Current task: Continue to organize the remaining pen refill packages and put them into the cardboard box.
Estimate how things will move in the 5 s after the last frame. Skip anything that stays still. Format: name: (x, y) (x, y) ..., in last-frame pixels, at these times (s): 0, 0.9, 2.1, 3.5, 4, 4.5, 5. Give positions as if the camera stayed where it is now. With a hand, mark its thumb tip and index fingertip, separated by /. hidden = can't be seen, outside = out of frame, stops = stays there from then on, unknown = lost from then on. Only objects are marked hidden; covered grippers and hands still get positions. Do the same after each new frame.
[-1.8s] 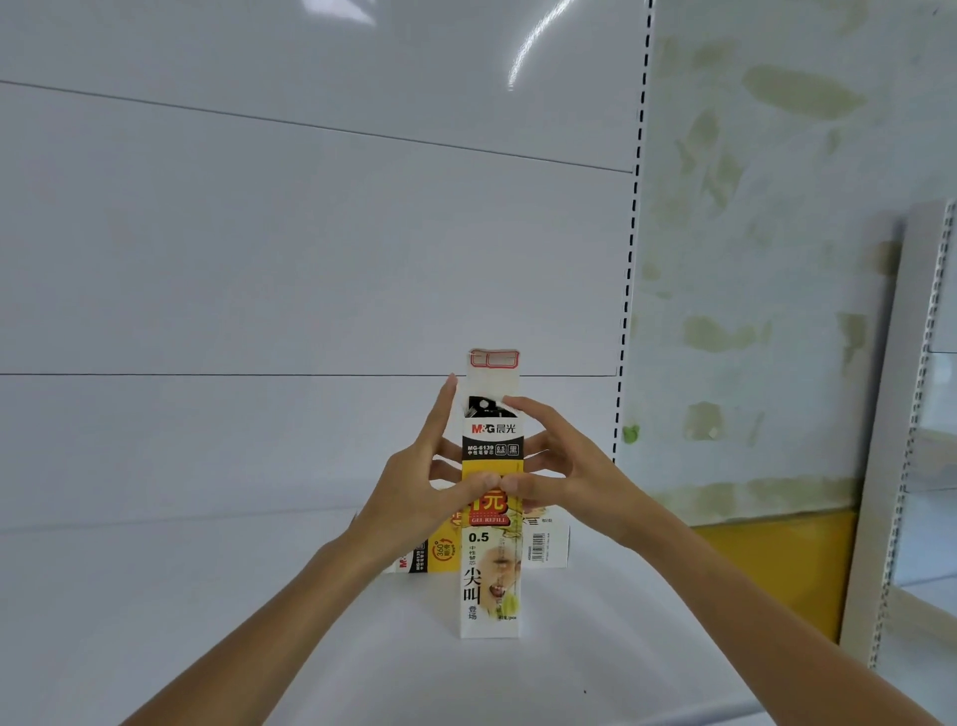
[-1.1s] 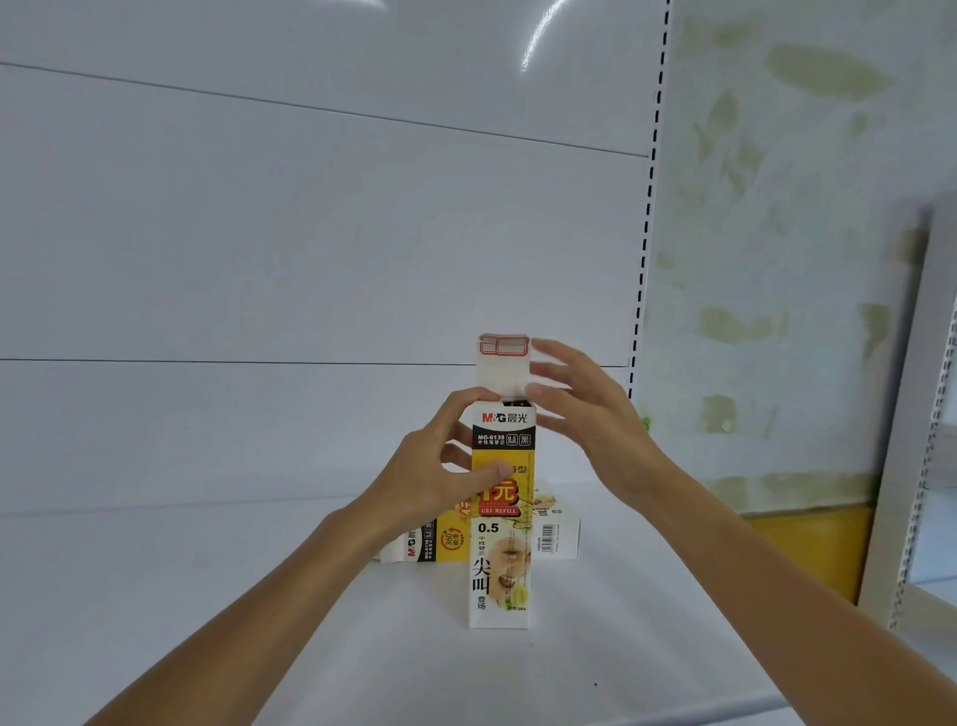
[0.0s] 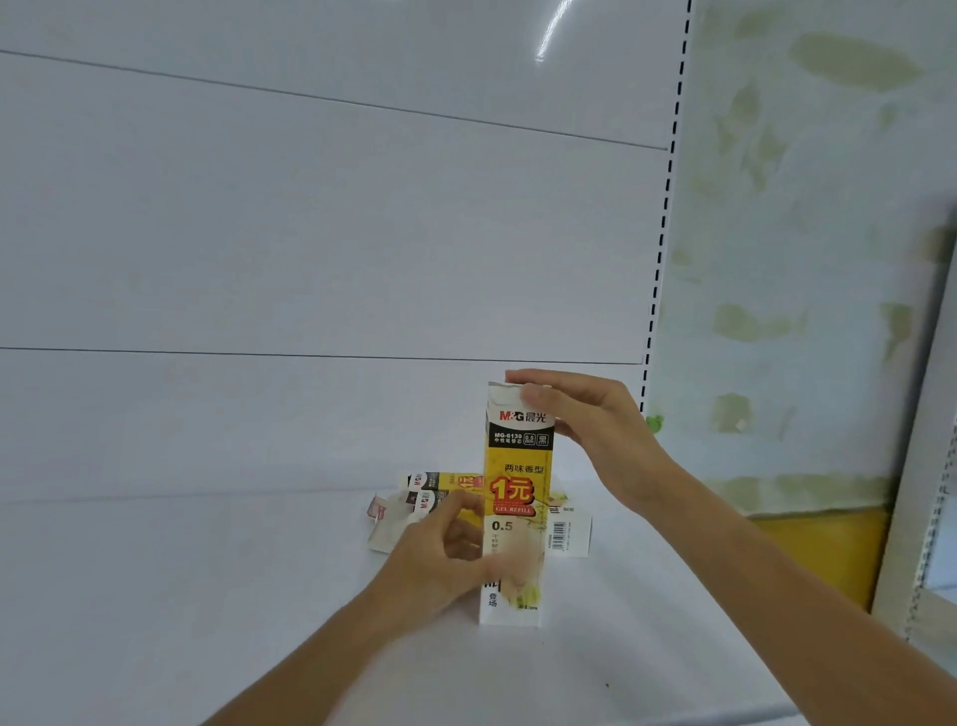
yellow and white pen refill box: (516, 504) (516, 511) (470, 477) stops
yellow and white pen refill box with plain flap: (499, 525) (499, 525) (497, 578) (460, 496) (447, 512) stops
left hand: (532, 566)/(502, 513) (539, 412)/(532, 352) (463, 531)/(432, 504) (413, 465)/(399, 414) (456, 436)/(453, 427) (468, 463)/(456, 424) (463, 464)/(433, 386)
right hand: (525, 389)/(507, 378) (507, 438)/(511, 383) (534, 527)/(548, 516) (418, 467)/(496, 384) (449, 445)/(458, 377) (446, 442)/(441, 430) (488, 378)/(463, 394)

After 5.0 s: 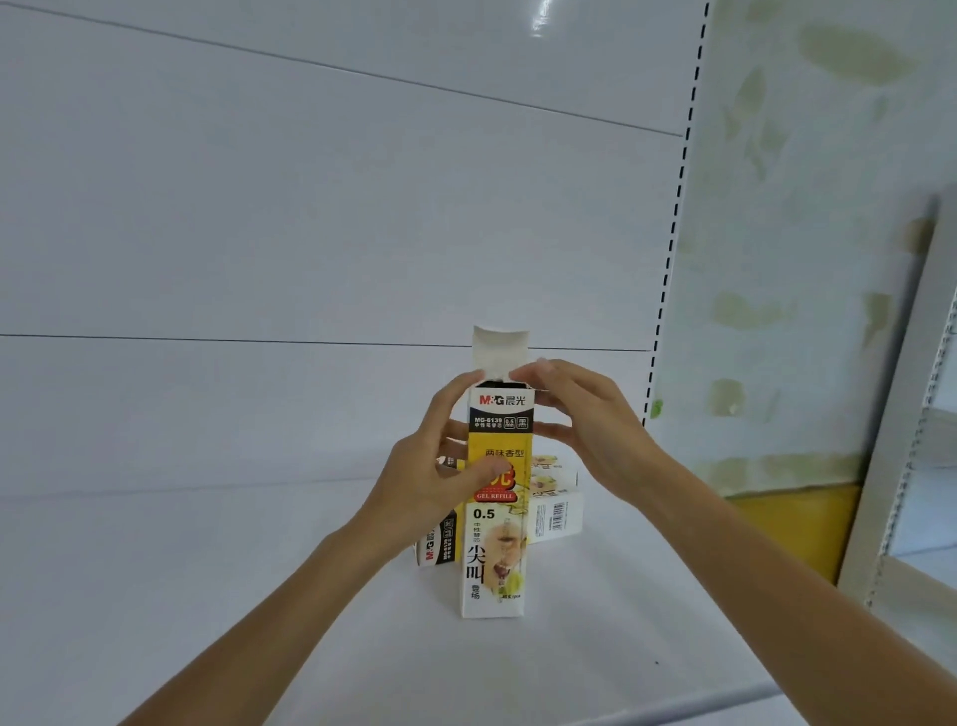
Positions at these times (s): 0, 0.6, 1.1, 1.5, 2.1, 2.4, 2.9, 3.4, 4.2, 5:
yellow and white pen refill box with plain flap: (496, 500) (498, 499) (497, 499) (497, 499) (511, 509) (519, 549) (506, 534) (504, 535) (511, 533) (500, 532)
yellow and white pen refill box with red sticker: (501, 510) (501, 510) (501, 510) (501, 510) (501, 510) (501, 510) (501, 510) (501, 510) (504, 423) (400, 542)
left hand: (511, 454)/(483, 376) (505, 469)/(478, 406) (496, 486)/(490, 461) (495, 405)/(469, 326) (455, 470)/(413, 470) (454, 535)/(405, 493) (435, 508)/(422, 463) (397, 478)/(407, 478) (444, 504)/(431, 481) (444, 486)/(392, 378)
right hand: (532, 368)/(506, 384) (529, 382)/(499, 373) (494, 391)/(488, 393) (484, 436)/(497, 372) (570, 572)/(559, 503) (574, 590)/(601, 486) (559, 563)/(570, 503) (526, 458)/(532, 436) (468, 435)/(486, 408) (415, 439)/(434, 387)

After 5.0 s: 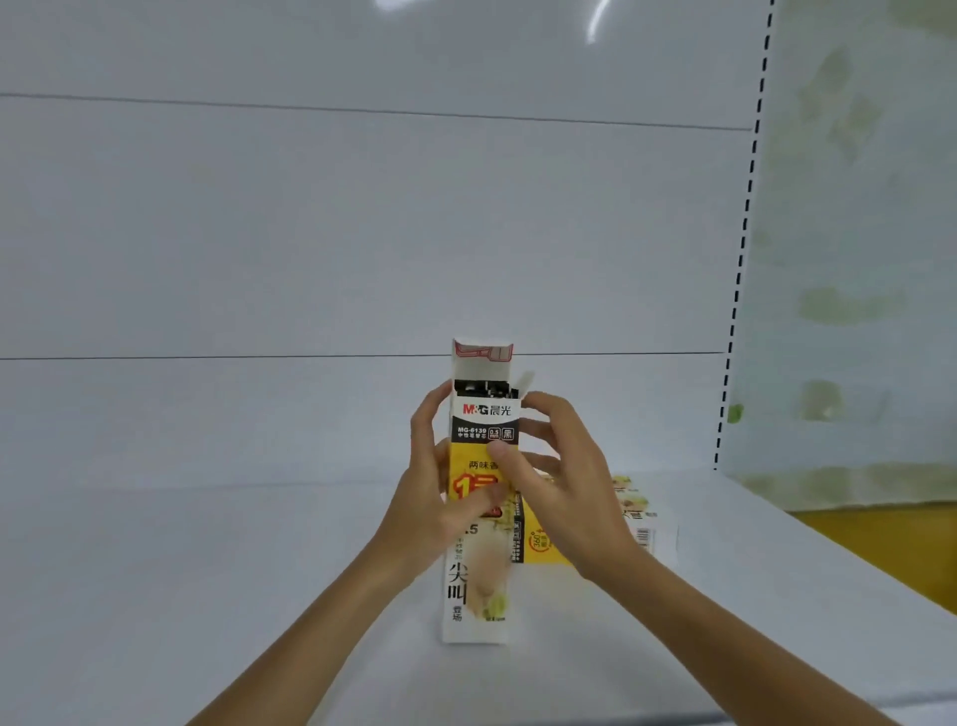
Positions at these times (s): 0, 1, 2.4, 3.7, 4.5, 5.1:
yellow and white pen refill box with red sticker: (480, 516) (449, 528) (415, 547) (407, 544) (499, 517) (668, 566)
left hand: (515, 483)/(467, 386) (481, 394)/(491, 358) (477, 401)/(478, 381) (457, 393)/(464, 395) (490, 394)/(462, 402) (503, 501)/(492, 521)
right hand: (488, 439)/(503, 393) (510, 387)/(488, 358) (490, 377)/(476, 382) (477, 407)/(460, 396) (466, 604)/(502, 536) (682, 559)/(664, 500)

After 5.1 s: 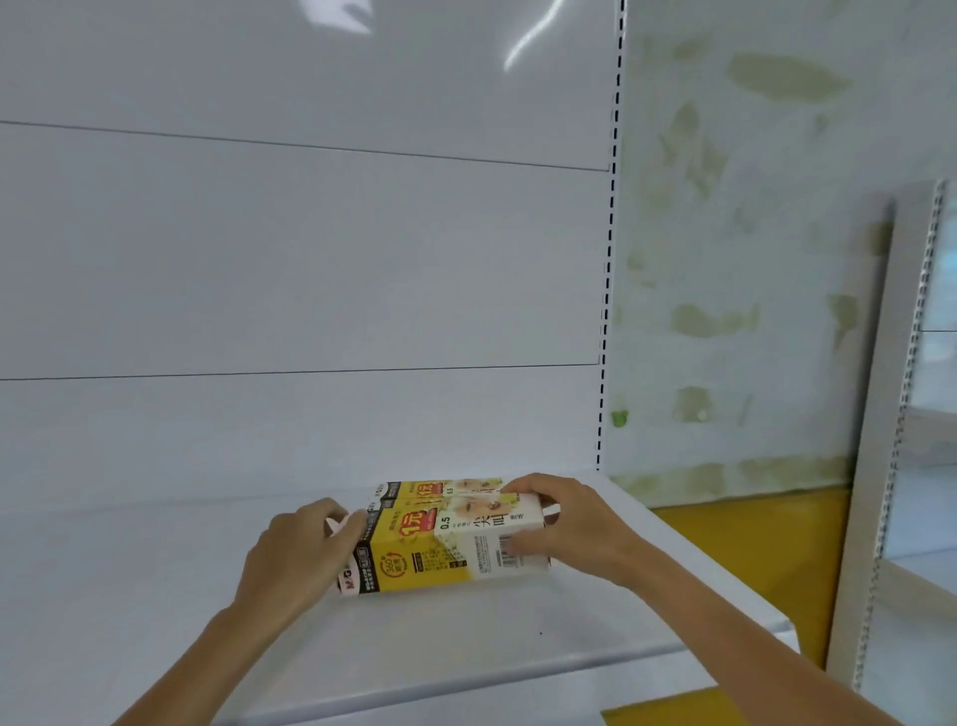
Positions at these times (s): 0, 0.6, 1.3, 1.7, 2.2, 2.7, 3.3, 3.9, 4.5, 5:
yellow and white pen refill box with red sticker: (446, 545) (463, 561) (446, 497) (406, 522) (421, 525) (422, 520) (421, 519) (423, 522) (418, 522) (414, 520)
left hand: (360, 503)/(353, 523) (356, 487)/(355, 494) (328, 393)/(319, 368) (422, 415)/(395, 376) (397, 394)/(408, 389) (393, 391)/(411, 402) (394, 397)/(385, 366) (439, 467)/(416, 415) (418, 502)/(405, 442) (431, 493)/(392, 410)
right hand: (504, 544)/(497, 494) (485, 526)/(519, 496) (418, 520)/(444, 461) (389, 450)/(416, 419) (456, 392)/(430, 395) (454, 390)/(428, 409) (446, 381)/(433, 389) (471, 381)/(413, 374) (430, 402)/(404, 389) (415, 399)/(396, 398)

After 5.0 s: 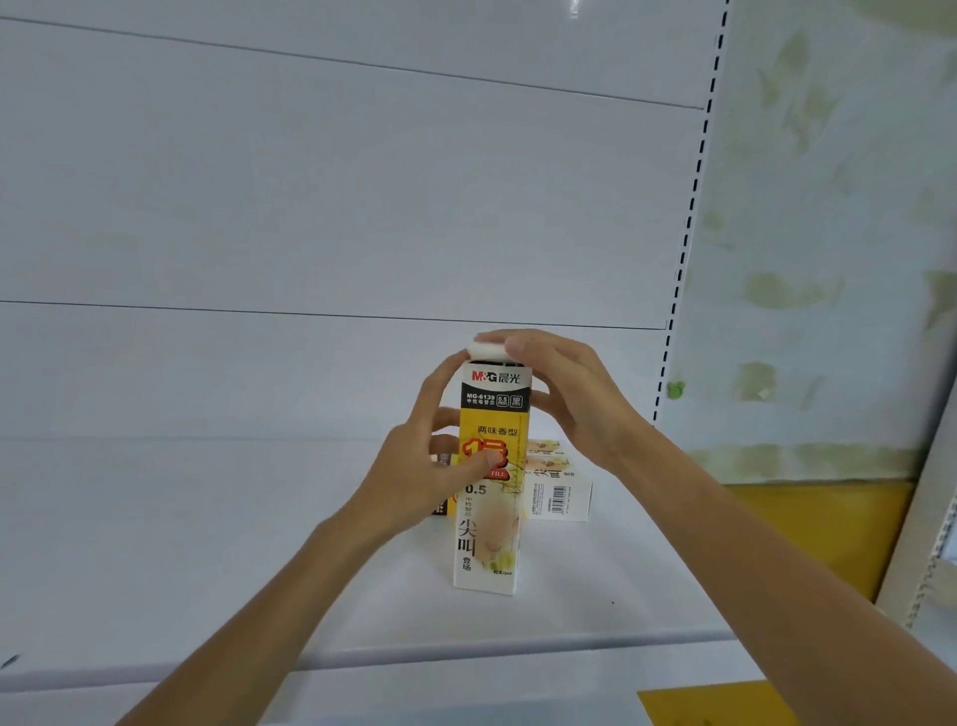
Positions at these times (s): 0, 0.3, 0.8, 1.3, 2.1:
yellow and white pen refill box with red sticker: (490, 475) (495, 472) (495, 472) (495, 466) (507, 512)
left hand: (507, 448)/(471, 357) (501, 455)/(490, 417) (507, 455)/(491, 411) (475, 364)/(465, 365) (455, 463)/(455, 460)
right hand: (497, 345)/(474, 344) (502, 329)/(477, 336) (495, 351)/(473, 353) (460, 467)/(494, 390) (552, 456)/(572, 446)

